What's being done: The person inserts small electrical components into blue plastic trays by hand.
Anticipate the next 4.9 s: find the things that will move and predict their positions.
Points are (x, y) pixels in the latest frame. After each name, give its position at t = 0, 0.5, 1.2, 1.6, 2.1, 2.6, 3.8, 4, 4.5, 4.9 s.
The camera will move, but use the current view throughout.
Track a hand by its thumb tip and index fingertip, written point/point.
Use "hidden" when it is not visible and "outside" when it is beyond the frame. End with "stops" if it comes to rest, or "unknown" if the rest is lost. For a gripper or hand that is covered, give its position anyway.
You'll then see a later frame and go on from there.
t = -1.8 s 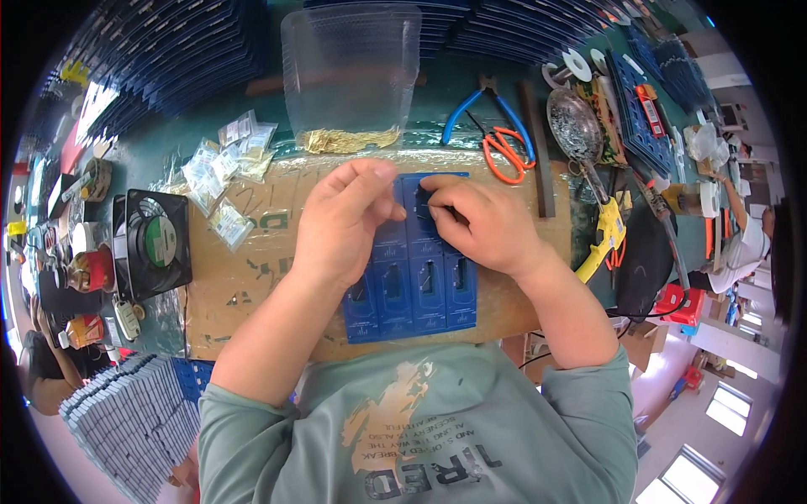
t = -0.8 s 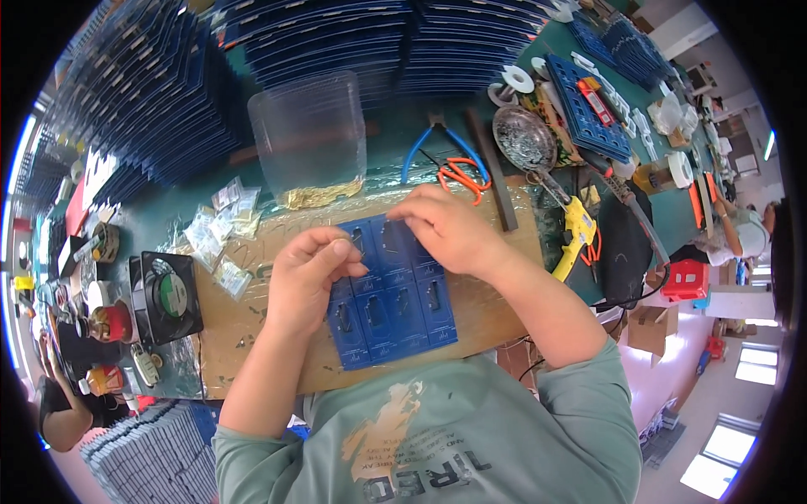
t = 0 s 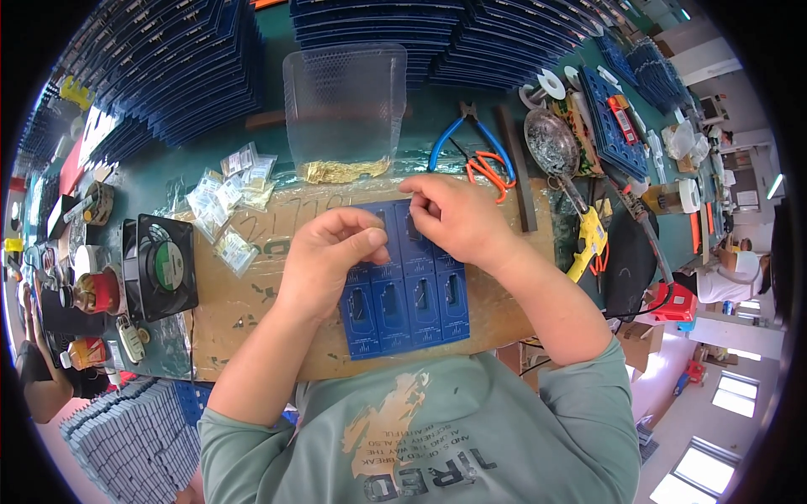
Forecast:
small bunch of gold pins: hidden hidden (387, 233) (380, 218) (380, 218) (380, 218) (378, 216) hidden hidden hidden
thin gold pin: hidden hidden (395, 229) (406, 215) (405, 216) (405, 219) (417, 210) hidden hidden hidden
left hand: (377, 233)/(377, 226) (379, 235)/(381, 228) (383, 235)/(383, 231) (370, 220)/(372, 217) (371, 221)/(373, 220) (375, 221)/(377, 218) (372, 218)/(375, 216) (371, 216)/(373, 214) (383, 212)/(388, 209) (384, 214)/(388, 210)
right hand: (418, 214)/(407, 190) (413, 219)/(412, 203) (405, 227)/(409, 221) (420, 214)/(426, 212) (419, 217)/(427, 213) (418, 220)/(421, 211) (434, 221)/(428, 209) (442, 239)/(418, 215) (451, 241)/(424, 210) (451, 225)/(443, 210)

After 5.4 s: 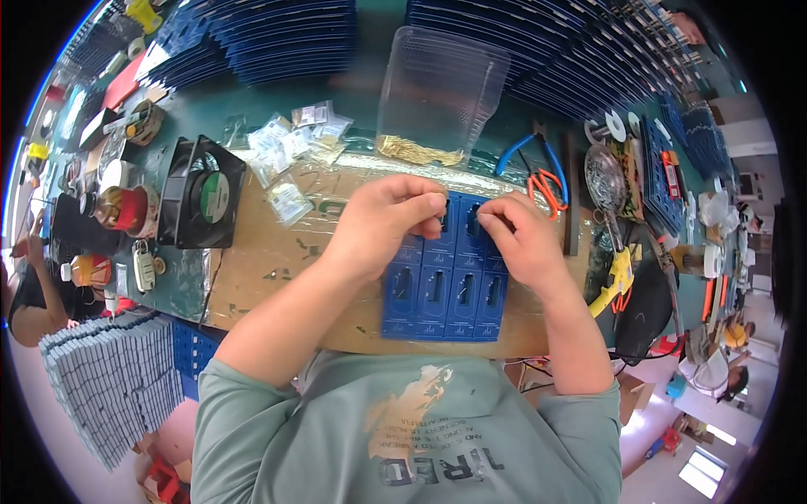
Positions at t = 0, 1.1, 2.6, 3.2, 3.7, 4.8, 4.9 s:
left hand: (440, 200)/(440, 197) (440, 203)/(440, 201) (442, 205)/(443, 204) (442, 208)/(443, 207) (443, 210)/(448, 207) (446, 218)/(450, 225) (444, 218)/(449, 224)
right hand: (485, 220)/(485, 214) (474, 241)/(473, 227) (478, 231)/(483, 225) (473, 235)/(478, 229) (474, 244)/(472, 225) (461, 238)/(455, 215) (460, 239)/(456, 215)

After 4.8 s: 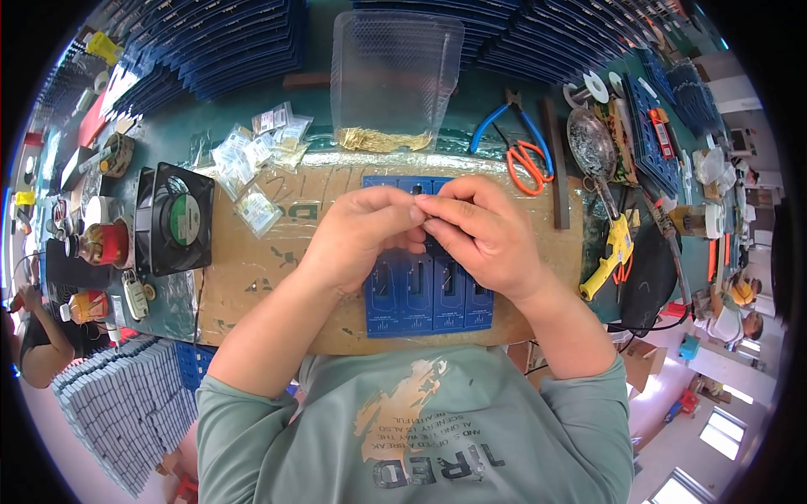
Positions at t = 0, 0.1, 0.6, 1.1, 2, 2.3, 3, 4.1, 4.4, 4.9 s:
small bunch of gold pins: hidden hidden (422, 202) (412, 186) (384, 162) (385, 160) hidden hidden hidden hidden
left hand: (416, 205)/(423, 212) (415, 206)/(422, 211) (416, 206)/(422, 206) (399, 187)/(406, 187) (371, 161)/(382, 163) (373, 160)/(384, 162) (373, 170)/(380, 171) (384, 185)/(393, 188) (383, 185)/(392, 190) (378, 181)/(390, 187)
right hand: (436, 225)/(424, 201) (434, 225)/(426, 201) (433, 218)/(437, 211) (458, 206)/(462, 208) (434, 183)/(441, 182) (435, 184)/(442, 184) (426, 199)/(429, 186) (412, 201)/(416, 182) (414, 208)/(414, 192) (409, 202)/(415, 189)

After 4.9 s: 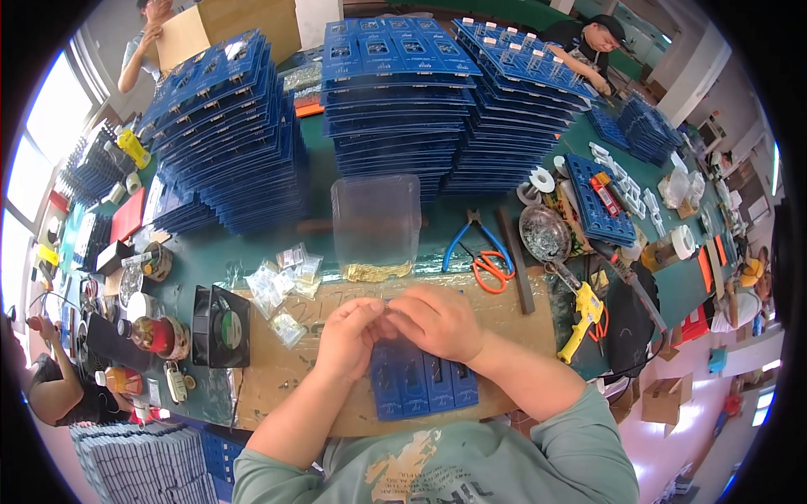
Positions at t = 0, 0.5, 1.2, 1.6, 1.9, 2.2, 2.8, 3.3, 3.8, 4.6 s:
small bunch of gold pins: hidden hidden (394, 300) (391, 298) (391, 299) (391, 299) (375, 287) (376, 287) (382, 292) (392, 299)
left hand: (375, 304)/(384, 307) (377, 303)/(387, 307) (384, 301)/(393, 301) (387, 299)/(394, 302) (387, 300)/(394, 304) (385, 299)/(392, 303) (365, 289)/(373, 290) (368, 288)/(376, 290) (370, 290)/(379, 292) (386, 299)/(393, 302)
right hand: (397, 318)/(400, 308) (398, 312)/(396, 301) (408, 301)/(412, 296) (406, 302)/(408, 297) (403, 303)/(405, 297) (402, 301)/(405, 297) (418, 301)/(411, 294) (413, 305)/(405, 294) (407, 311)/(405, 299) (401, 303)/(402, 297)

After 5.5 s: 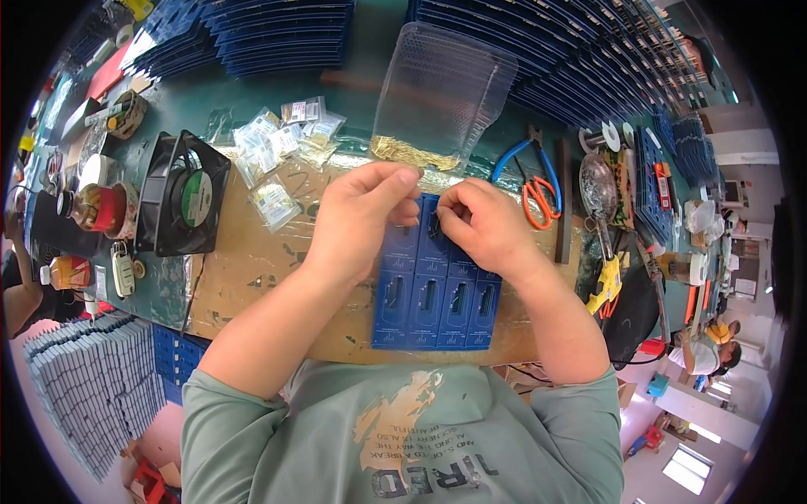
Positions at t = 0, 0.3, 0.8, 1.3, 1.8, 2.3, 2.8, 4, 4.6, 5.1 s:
small bunch of gold pins: (417, 173) hidden hidden hidden (426, 185) (426, 182) (428, 183) (438, 205) (436, 200) (427, 183)
left hand: (409, 172)/(416, 172) (413, 176)/(417, 175) (420, 188)/(421, 179) (432, 210)/(435, 201) (422, 188)/(421, 183) (421, 183)/(422, 178) (424, 187)/(423, 181) (437, 211)/(433, 202) (435, 204)/(433, 200) (426, 190)/(424, 187)
right hand: (443, 212)/(448, 212) (441, 218)/(447, 212) (446, 228)/(444, 213) (443, 205)/(446, 198) (458, 197)/(451, 197) (448, 223)/(436, 212) (437, 226)/(433, 214) (449, 208)/(454, 201) (449, 205)/(451, 198) (453, 215)/(457, 212)

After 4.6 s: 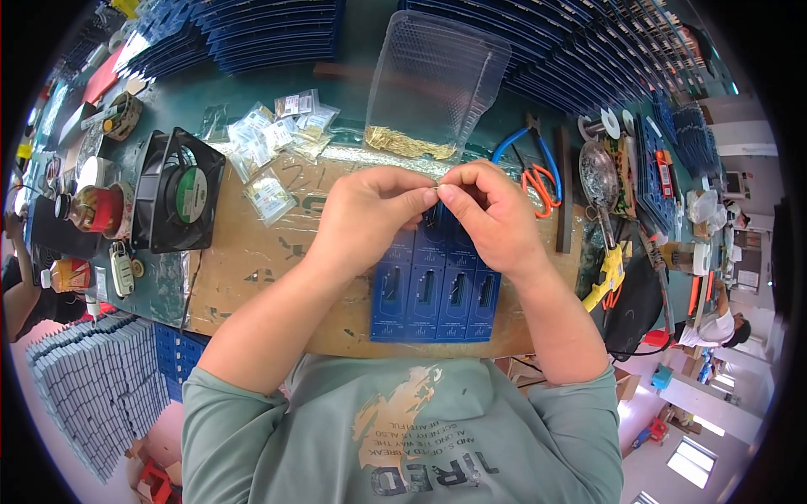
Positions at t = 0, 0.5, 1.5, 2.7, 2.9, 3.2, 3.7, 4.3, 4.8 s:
small bunch of gold pins: (432, 189) (423, 172) (420, 170) hidden hidden hidden hidden hidden hidden
thin gold pin: hidden hidden hidden (421, 171) (415, 160) (418, 149) hidden hidden hidden
left hand: (431, 193)/(429, 189) (421, 179)/(420, 176) (415, 174)/(415, 172) (415, 176)/(424, 185) (410, 168)/(418, 176) (391, 145)/(406, 156) (367, 127)/(385, 137) (368, 126)/(386, 138) (398, 153)/(394, 145)
right hand: (445, 194)/(447, 187) (450, 204)/(454, 201) (435, 224)/(441, 219) (430, 169)/(421, 166) (423, 160)/(416, 159) (430, 144)/(420, 142) (421, 183)/(405, 168) (411, 184)/(402, 165) (409, 194)/(412, 187)

